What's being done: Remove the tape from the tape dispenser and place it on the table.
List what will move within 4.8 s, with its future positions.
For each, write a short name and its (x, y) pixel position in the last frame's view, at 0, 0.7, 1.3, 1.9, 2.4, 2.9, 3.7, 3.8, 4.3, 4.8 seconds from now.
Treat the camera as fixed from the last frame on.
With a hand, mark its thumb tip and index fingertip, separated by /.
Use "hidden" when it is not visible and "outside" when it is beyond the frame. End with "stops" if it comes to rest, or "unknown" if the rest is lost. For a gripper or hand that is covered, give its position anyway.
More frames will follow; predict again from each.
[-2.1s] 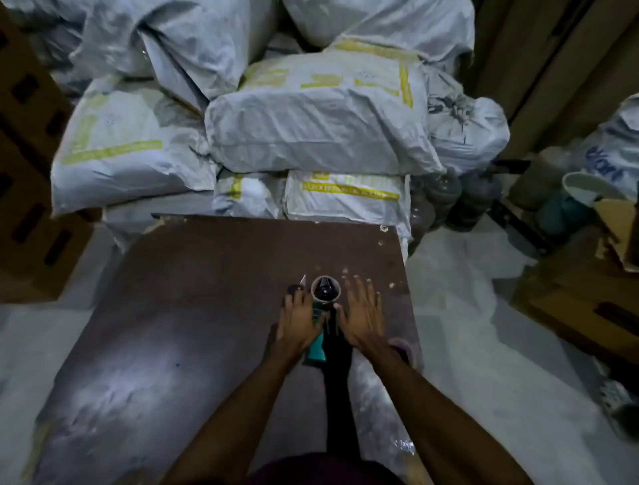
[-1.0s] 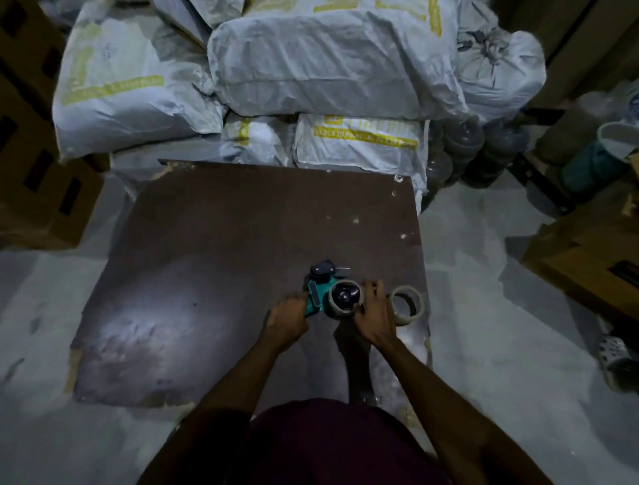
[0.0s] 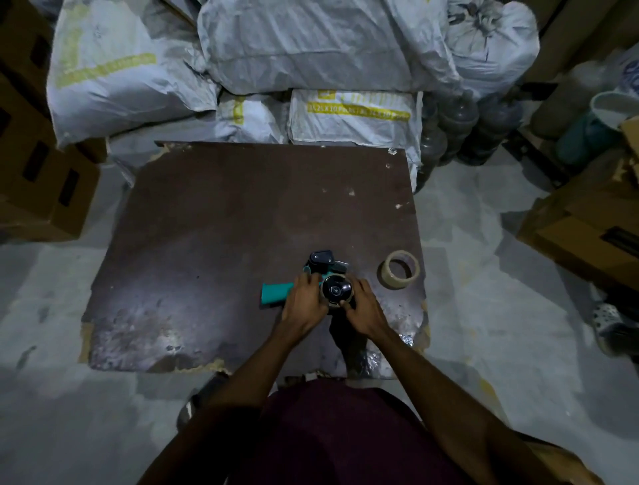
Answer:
left hand: (322, 301)/(318, 282) (341, 308)/(323, 279) (337, 309)/(324, 280) (329, 294)/(322, 287) (325, 292)/(324, 305) (327, 292)/(322, 301) (330, 294)/(329, 301) (329, 294)/(329, 302) (329, 295)/(324, 301) (332, 294)/(332, 298)
right hand: (344, 301)/(347, 277) (383, 292)/(388, 276) (385, 294)/(396, 272) (348, 290)/(351, 289) (346, 296)/(346, 300) (346, 294)/(347, 300) (343, 296)/(343, 296) (344, 295)/(346, 295) (341, 296)/(345, 295) (345, 293)/(346, 295)

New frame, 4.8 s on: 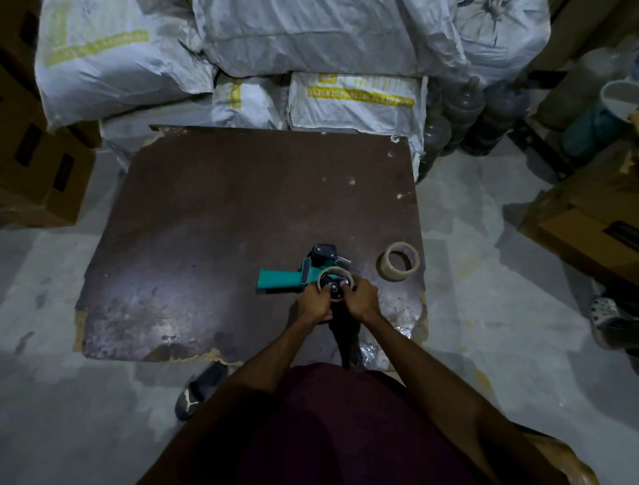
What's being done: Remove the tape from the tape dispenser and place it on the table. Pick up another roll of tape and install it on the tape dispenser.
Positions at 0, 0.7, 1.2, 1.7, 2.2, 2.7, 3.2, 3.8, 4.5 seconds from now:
nearly empty tape roll: (335, 284) (332, 283) (259, 289) (206, 305) (197, 306) stops
beige packing tape roll: (399, 261) (399, 261) (399, 261) (399, 261) (399, 261) (399, 261) (401, 265) (358, 281) (334, 281)
left hand: (329, 285)/(330, 289) (319, 281)/(318, 276) (238, 302)/(245, 294) (188, 323)/(183, 318) (224, 306)/(218, 294) (328, 285)/(328, 273) (355, 286)/(357, 275) (344, 282)/(346, 287) (320, 282)/(317, 271)
right hand: (343, 284)/(344, 286) (339, 279)/(343, 275) (271, 286)/(276, 293) (217, 308)/(211, 304) (247, 295)/(240, 282) (355, 286)/(351, 270) (398, 290)/(397, 277) (364, 311)/(357, 291) (348, 278)/(350, 271)

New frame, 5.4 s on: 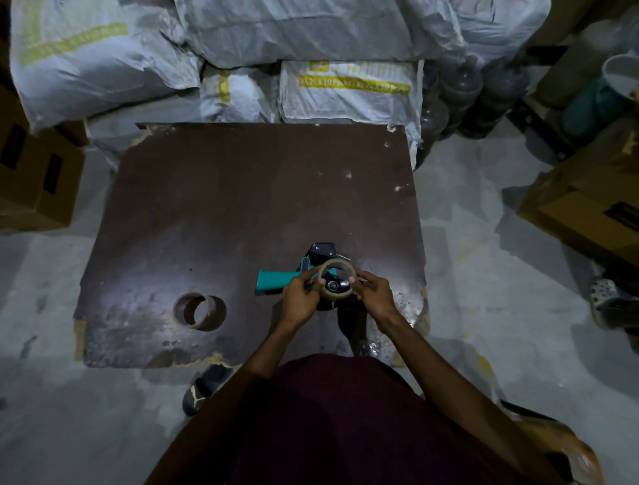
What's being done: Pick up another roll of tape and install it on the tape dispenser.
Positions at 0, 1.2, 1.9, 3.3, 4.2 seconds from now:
left hand: (324, 278)/(318, 266) (330, 299)/(320, 279) (327, 289)/(326, 291) (319, 276)/(317, 271) (319, 276)/(316, 271)

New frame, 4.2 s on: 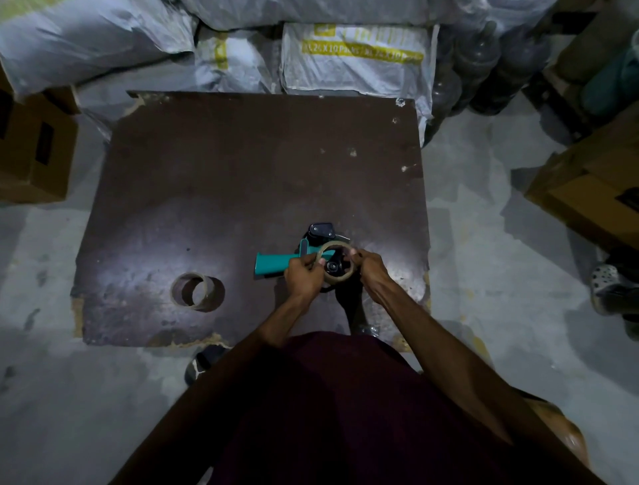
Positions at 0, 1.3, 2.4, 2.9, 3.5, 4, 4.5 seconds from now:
left hand: (320, 260)/(316, 254) (331, 274)/(320, 261) (318, 262)/(319, 274) (327, 262)/(328, 256) (328, 266)/(328, 261) (334, 280)/(328, 258) (329, 286)/(324, 246)
right hand: (351, 254)/(343, 256) (349, 270)/(355, 263) (347, 263)/(348, 249) (351, 266)/(343, 264) (350, 265)/(345, 263) (345, 263)/(347, 256) (338, 285)/(348, 251)

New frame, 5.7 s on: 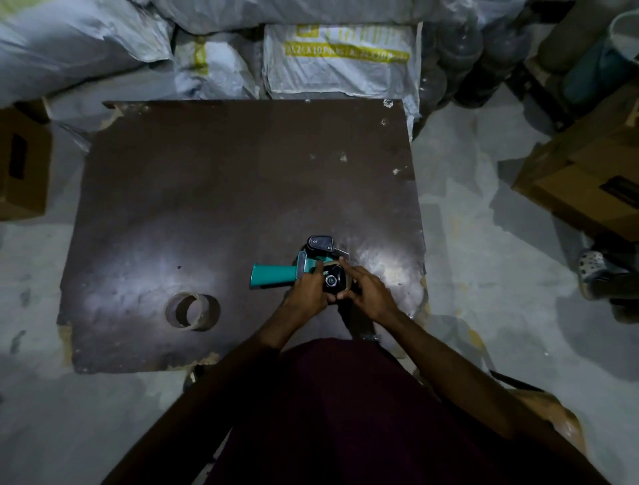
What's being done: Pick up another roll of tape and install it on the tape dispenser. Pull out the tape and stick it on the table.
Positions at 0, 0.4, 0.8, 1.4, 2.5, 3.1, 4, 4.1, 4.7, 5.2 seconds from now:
teal tape dispenser: (302, 268) (302, 268) (303, 272) (315, 286) (326, 278) (325, 277) (331, 277) (330, 280) stops
beige packing tape roll: (333, 279) (332, 281) (332, 280) (337, 266) (336, 254) (332, 251) (338, 249) (335, 250) stops
left hand: (327, 300)/(318, 258) (322, 286)/(317, 264) (288, 294)/(288, 270) (317, 322)/(319, 328) (324, 269)/(313, 265) (323, 270)/(312, 255) (338, 266)/(321, 267) (344, 266)/(317, 272) (326, 268)/(319, 271) (326, 270)/(320, 271)
right hand: (336, 294)/(342, 257) (337, 297)/(343, 260) (338, 296)/(343, 261) (312, 293)/(330, 263) (331, 305)/(335, 261) (330, 303)/(334, 259) (333, 301)/(344, 257) (332, 302)/(343, 258) stops

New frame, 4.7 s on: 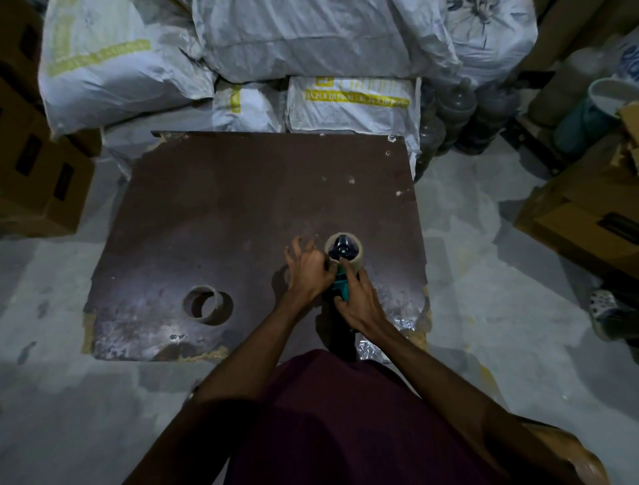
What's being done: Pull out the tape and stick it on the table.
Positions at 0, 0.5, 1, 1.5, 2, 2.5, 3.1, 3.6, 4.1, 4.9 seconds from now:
teal tape dispenser: (338, 276) (335, 279) (334, 281) (328, 292) (327, 286) (329, 282) (338, 284) (345, 285) stops
beige packing tape roll: (343, 250) (340, 250) (334, 254) (327, 271) (328, 259) (331, 254) (345, 262) (353, 267) hidden hidden
left hand: (333, 265)/(327, 270) (333, 266)/(327, 268) (329, 275)/(321, 260) (310, 285)/(306, 289) (313, 280)/(309, 282) (318, 280)/(317, 284) (317, 283)/(313, 284) (319, 288)/(311, 282) (316, 257)/(313, 263) (319, 263)/(305, 258)
right hand: (337, 298)/(343, 258) (336, 299)/(341, 259) (340, 299)/(350, 255) (327, 308)/(344, 278) (330, 300)/(341, 276) (345, 300)/(349, 286) (346, 297)/(359, 279) (344, 288)/(367, 280) (341, 279)/(357, 287) (346, 276)/(354, 291)

